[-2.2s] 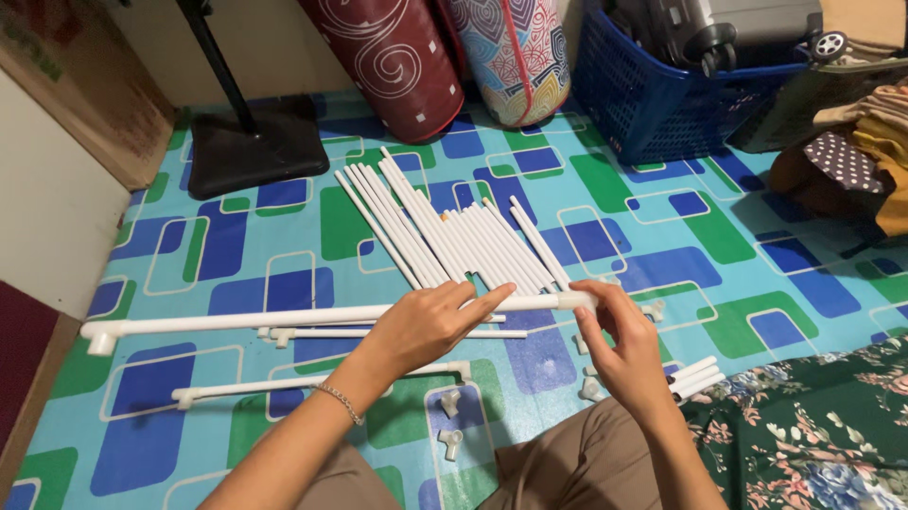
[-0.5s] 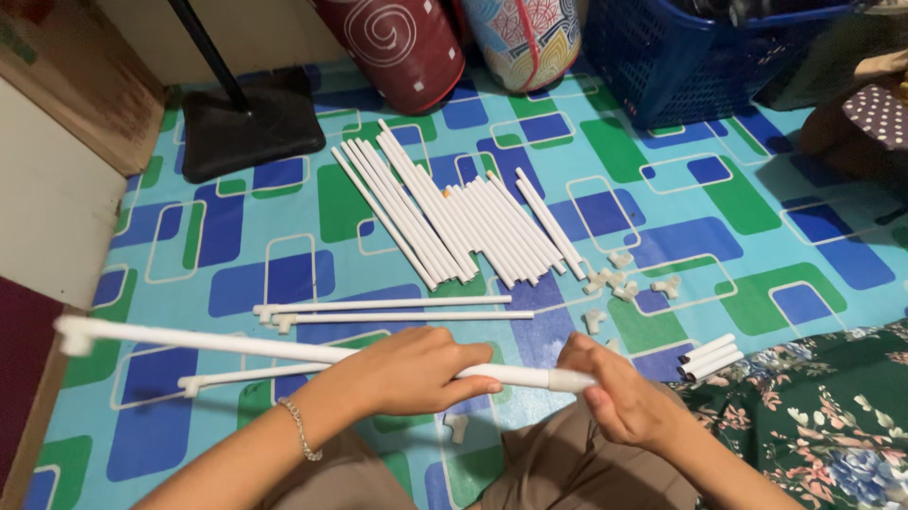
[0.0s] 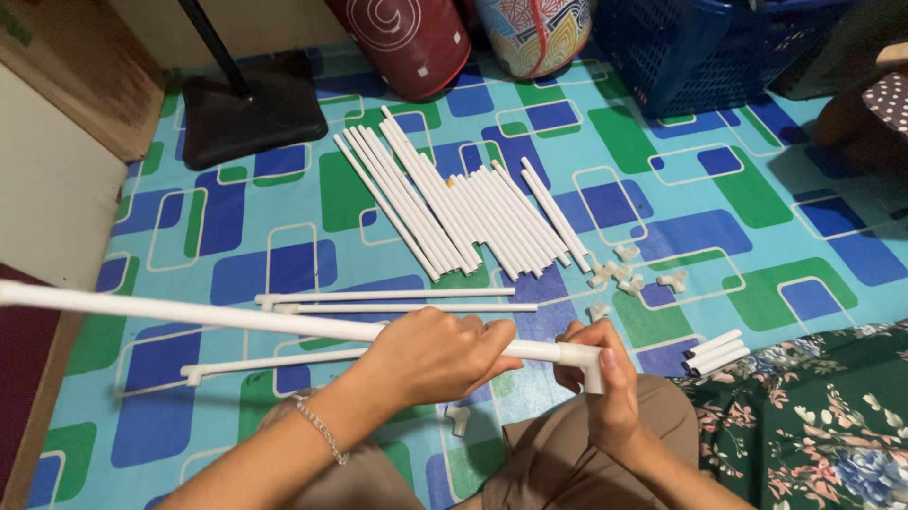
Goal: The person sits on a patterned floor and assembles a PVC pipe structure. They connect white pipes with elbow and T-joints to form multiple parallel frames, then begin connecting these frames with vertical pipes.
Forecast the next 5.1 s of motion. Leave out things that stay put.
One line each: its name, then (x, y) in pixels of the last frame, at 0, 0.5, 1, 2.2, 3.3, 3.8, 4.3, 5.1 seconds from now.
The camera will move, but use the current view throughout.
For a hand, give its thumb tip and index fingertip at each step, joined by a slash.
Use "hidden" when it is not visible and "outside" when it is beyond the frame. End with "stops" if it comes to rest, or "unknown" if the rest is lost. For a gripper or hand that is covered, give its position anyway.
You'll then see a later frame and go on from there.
long white pipe with end joints: (305, 326) (314, 353) (319, 360) (362, 308) (341, 320) (329, 316) (330, 324) (330, 324)
white plastic corner joint: (583, 360) (567, 375) (576, 366) (505, 316) (472, 314) (459, 304) (459, 304) hidden
white plastic corner joint: (453, 375) (453, 375) (453, 375) (453, 375) (453, 375) (453, 375) (446, 363) (551, 289)
left hand: (515, 366)/(473, 348) (505, 380)/(477, 382) (516, 376)/(482, 360) (489, 324)/(469, 307) (445, 323)/(429, 315) (437, 316)/(427, 306) (438, 301)/(441, 290) (487, 289)/(488, 281)
right hand: (607, 350)/(574, 358) (590, 370)/(559, 369) (600, 357)/(569, 358) (522, 302)/(518, 314) (490, 300)/(479, 309) (484, 332)/(492, 331) (451, 362)/(448, 344) (543, 288)/(554, 268)

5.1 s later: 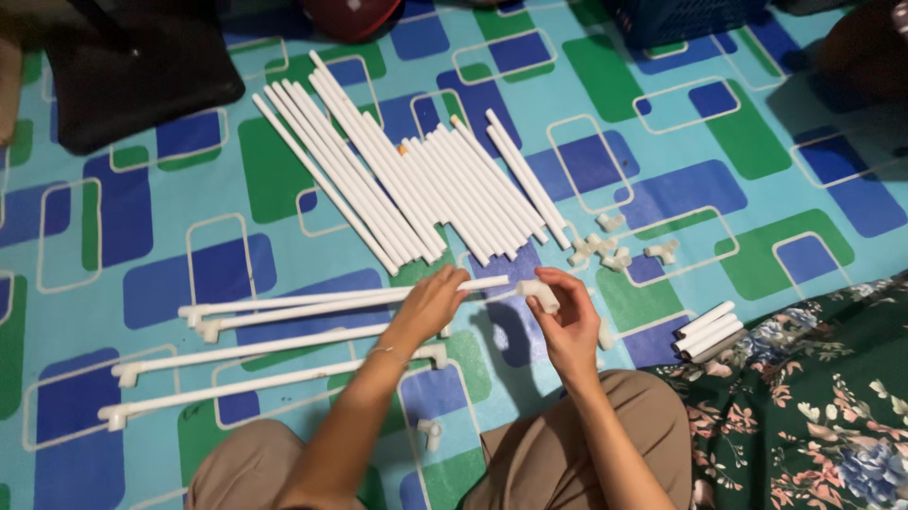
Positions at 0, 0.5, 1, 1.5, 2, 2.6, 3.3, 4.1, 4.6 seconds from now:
long white pipe with end joints: (355, 303) (352, 335) (284, 355) (259, 365) (216, 393) (237, 352) (288, 416) (297, 339) (270, 357)
white plastic corner joint: (539, 295) (546, 301) (560, 331) (570, 352) (557, 372) (542, 364) (553, 400) (558, 357) (538, 348)
left hand: (465, 296)/(465, 284) (462, 369)/(448, 344) (478, 389)/(431, 360) (486, 399)/(436, 372) (491, 422)/(439, 393) (478, 413)/(432, 396) (506, 483)/(457, 463) (511, 416)/(474, 386) (492, 389)/(453, 361)
right hand: (531, 303)/(543, 280) (543, 323)/(553, 289) (549, 377)/(561, 344) (557, 401)/(576, 372) (541, 416)/(559, 393) (571, 392)/(519, 376) (564, 459)/(548, 427) (600, 382)/(558, 382) (562, 342)/(527, 380)

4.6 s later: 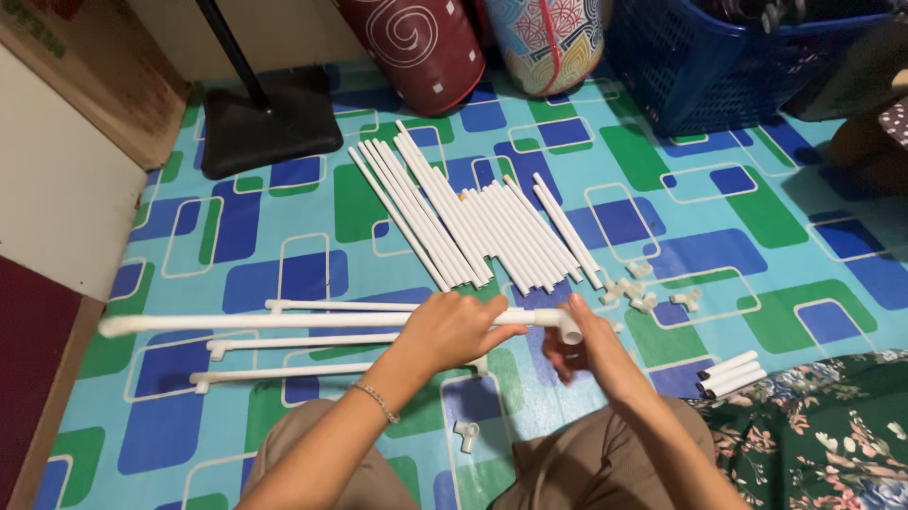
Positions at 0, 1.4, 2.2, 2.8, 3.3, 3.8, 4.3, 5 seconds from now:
long white pipe with end joints: (340, 320) (368, 286) (405, 294) (398, 291) (378, 318) (366, 317) (349, 324) (349, 324)
long white pipe with end joints: (390, 306) (390, 306) (390, 306) (390, 306) (390, 306) (390, 306) (385, 285) (379, 277)
white plastic corner joint: (560, 323) (568, 310) (594, 301) (574, 303) (526, 305) (496, 329) (485, 318) (485, 318)
left hand: (522, 330)/(492, 313) (539, 321)/(509, 306) (555, 313)/(521, 295) (525, 310)/(501, 292) (500, 319)/(478, 304) (474, 331)/(457, 321) (450, 317)/(436, 305) (444, 292)/(445, 266)
right hand: (579, 294)/(550, 331) (577, 311)/(561, 307) (610, 298)/(598, 291) (598, 297)/(560, 275) (556, 310)/(540, 305) (511, 336)/(507, 330) (515, 310)/(516, 287) (499, 282)/(499, 273)

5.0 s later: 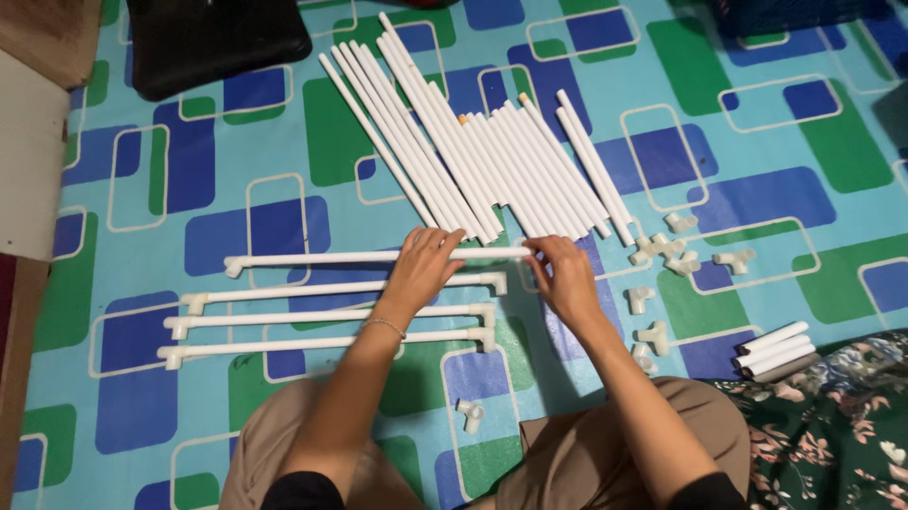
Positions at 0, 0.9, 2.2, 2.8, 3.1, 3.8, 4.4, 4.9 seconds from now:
long white pipe with end joints: (380, 256) (310, 295) (342, 368) (340, 388) (294, 359) (316, 462) (309, 497) (314, 505)
white plastic corner joint: (470, 414) (489, 394) (665, 331) (696, 356) (648, 336) (636, 420) outside (665, 486)
left hand: (459, 265)/(461, 234) (460, 353)/(438, 330) (527, 364)/(480, 349) (551, 390)/(512, 362) (503, 382)/(468, 357) (542, 490)/(509, 446) outside outside/(529, 477)
right hand: (528, 258)/(529, 247) (479, 406)/(485, 384) (650, 360)/(671, 337) (674, 383)/(702, 352) (766, 471)/(729, 320) (666, 444)/(643, 439) outside (728, 483)/(666, 482)

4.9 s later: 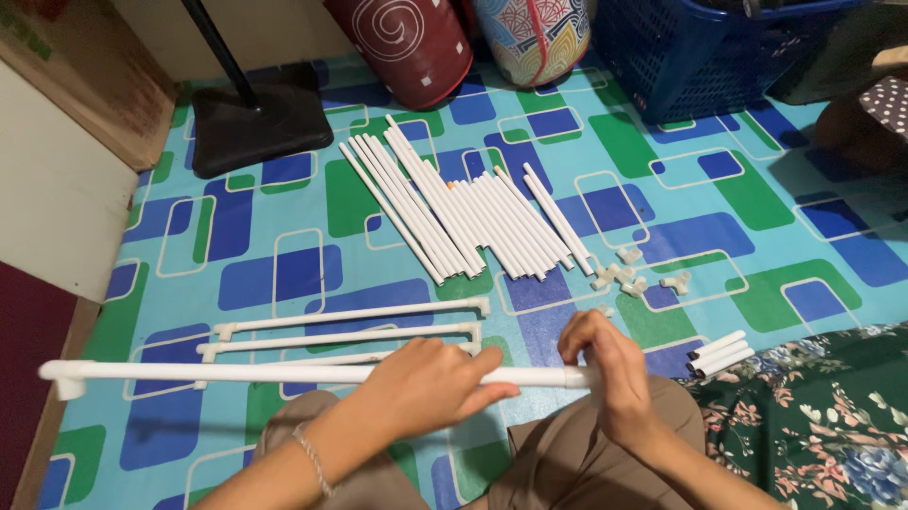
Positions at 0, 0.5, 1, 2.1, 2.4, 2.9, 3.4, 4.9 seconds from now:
long white pipe with end joints: (324, 374) (290, 359) (283, 318) (412, 289) (373, 285) (375, 289) (360, 289) (361, 300)
white plastic corner joint: (582, 377) (554, 365) (546, 338) (555, 282) (506, 271) (472, 266) (460, 259) (473, 276)
left hand: (514, 391)/(480, 369) (506, 379)/(472, 366) (496, 348)/(452, 330) (212, 308)/(215, 291) (184, 321)/(158, 309) (206, 302)/(206, 296) (210, 290)/(212, 285) (438, 319)/(421, 279)
right hand: (602, 332)/(573, 356) (572, 318)/(555, 350) (553, 274)/(535, 324) (567, 261)/(552, 277) (524, 253)/(510, 266) (493, 252)/(485, 271) (484, 250)/(478, 268) (490, 286)/(492, 278)

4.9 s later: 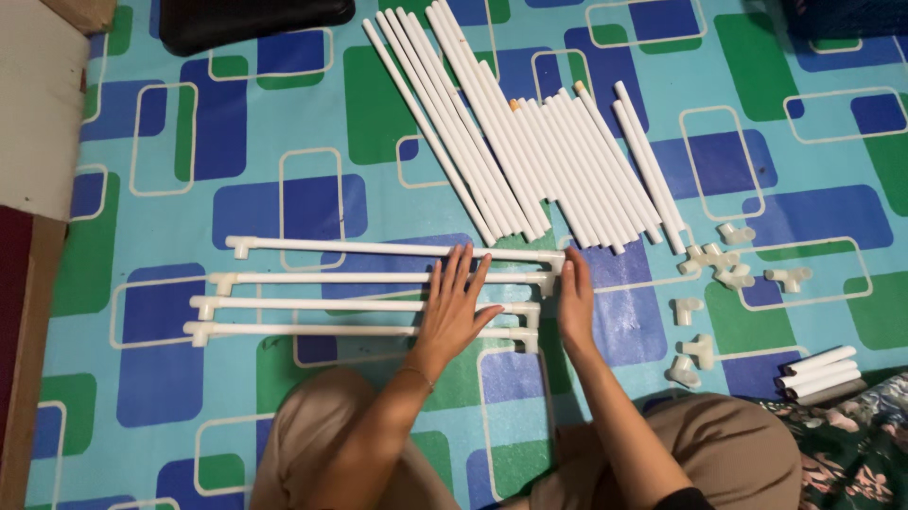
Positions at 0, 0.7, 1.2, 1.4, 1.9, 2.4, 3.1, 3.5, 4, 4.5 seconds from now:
long white pipe with end joints: (397, 249) (381, 248) (375, 244) (372, 246) stops
white plastic corner joint: (556, 259) (537, 263) (533, 258) stops
short white pipe with orange tip: (548, 173) (548, 173) (548, 173) (548, 173) (548, 173) (542, 175) (574, 280) (654, 298) (653, 319) (627, 320)
short white pipe: (559, 171) (559, 171) (559, 171) (559, 171) (559, 171) (562, 185) (582, 328) (694, 412) (588, 366) (598, 334)
left hand: (505, 307)/(486, 254) (522, 305)/(500, 254) (534, 314)/(519, 265) (534, 296)/(514, 251) (561, 248)/(556, 232) (558, 253)/(552, 239) (596, 309)/(596, 275) (704, 394)/(709, 339) (580, 327)/(588, 313) (589, 322)/(583, 296)
right hand: (569, 264)/(569, 248) (579, 267)/(563, 254) (555, 266)/(547, 251) (582, 253)/(588, 237) (578, 250)/(584, 230) (586, 254)/(591, 244) (595, 421)/(582, 400) (740, 387)/(715, 325) (695, 334)/(673, 330) (655, 305)/(639, 306)

